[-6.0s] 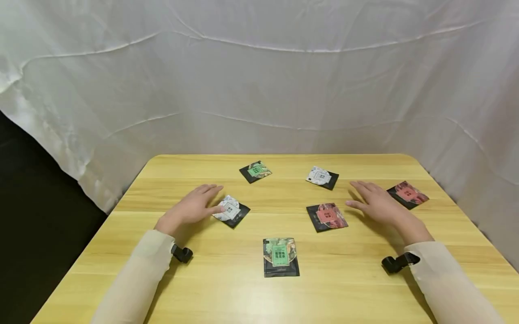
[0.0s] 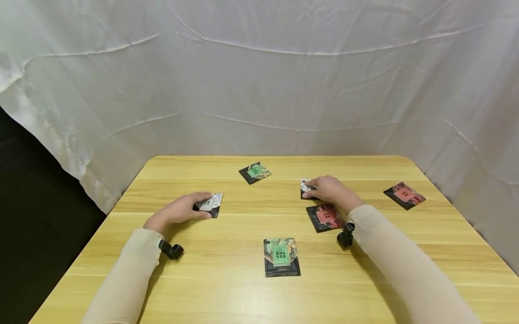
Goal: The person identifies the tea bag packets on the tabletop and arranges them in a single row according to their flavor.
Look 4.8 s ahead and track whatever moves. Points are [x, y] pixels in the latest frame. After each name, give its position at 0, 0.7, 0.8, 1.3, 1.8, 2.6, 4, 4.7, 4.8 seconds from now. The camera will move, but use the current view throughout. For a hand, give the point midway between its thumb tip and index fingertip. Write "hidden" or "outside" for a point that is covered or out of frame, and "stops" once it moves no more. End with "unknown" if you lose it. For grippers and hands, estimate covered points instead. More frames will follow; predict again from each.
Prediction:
white and black tea packet: [313, 189] [302, 194] [301, 194] [293, 196] [286, 199] [275, 201] [251, 206] [239, 207] [238, 207]
right hand: [305, 189] [293, 194] [292, 195] [285, 196] [278, 199] [267, 200] [243, 206] [231, 207] [229, 206]

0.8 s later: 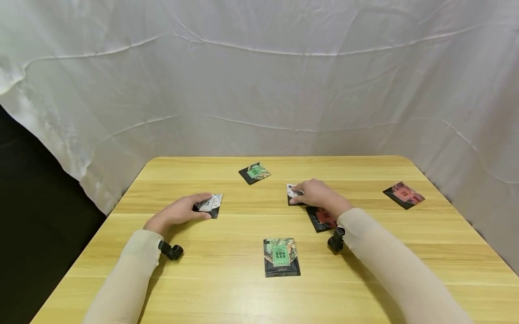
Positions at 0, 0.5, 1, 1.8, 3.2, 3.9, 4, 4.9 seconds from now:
white and black tea packet: [300, 194] [292, 196] [285, 199] [275, 201] [251, 206] [239, 208] [237, 207] [231, 207]
right hand: [291, 195] [284, 196] [277, 199] [267, 200] [243, 206] [230, 207] [229, 207] [224, 205]

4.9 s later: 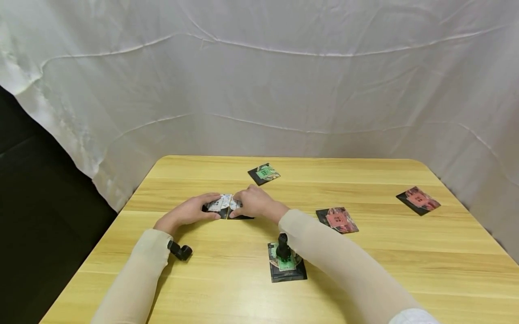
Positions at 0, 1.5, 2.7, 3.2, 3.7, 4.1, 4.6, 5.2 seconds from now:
right hand: [233, 206] [255, 205] [274, 239] [279, 250] [280, 259] [279, 261] [280, 262] [281, 255]

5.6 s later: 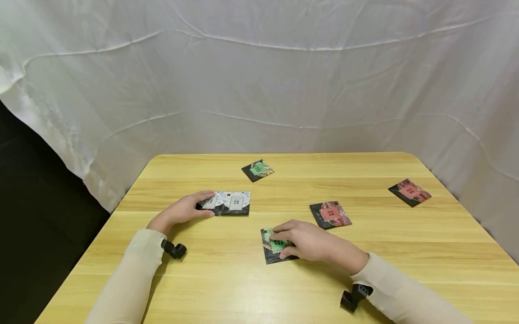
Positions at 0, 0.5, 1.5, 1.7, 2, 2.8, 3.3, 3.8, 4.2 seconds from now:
green and black tea packet: [280, 244] [281, 242] [277, 216] [275, 213] [275, 212] [271, 205] [269, 204] [267, 203] [265, 203]
right hand: [276, 247] [276, 244] [272, 219] [271, 216] [270, 214] [266, 207] [263, 205] [260, 205] [259, 203]

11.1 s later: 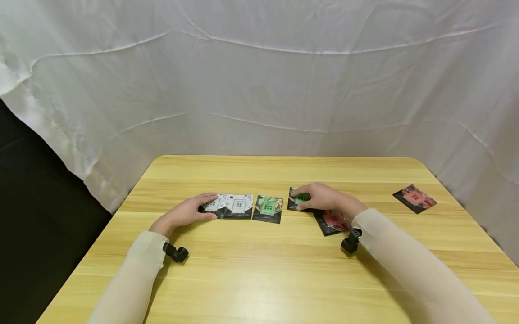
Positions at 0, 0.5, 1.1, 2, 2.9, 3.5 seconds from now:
green and black tea packet: [302, 199] [300, 208] [299, 213] stops
right hand: [294, 201] [292, 211] [288, 212] [287, 212] [302, 203] [321, 206]

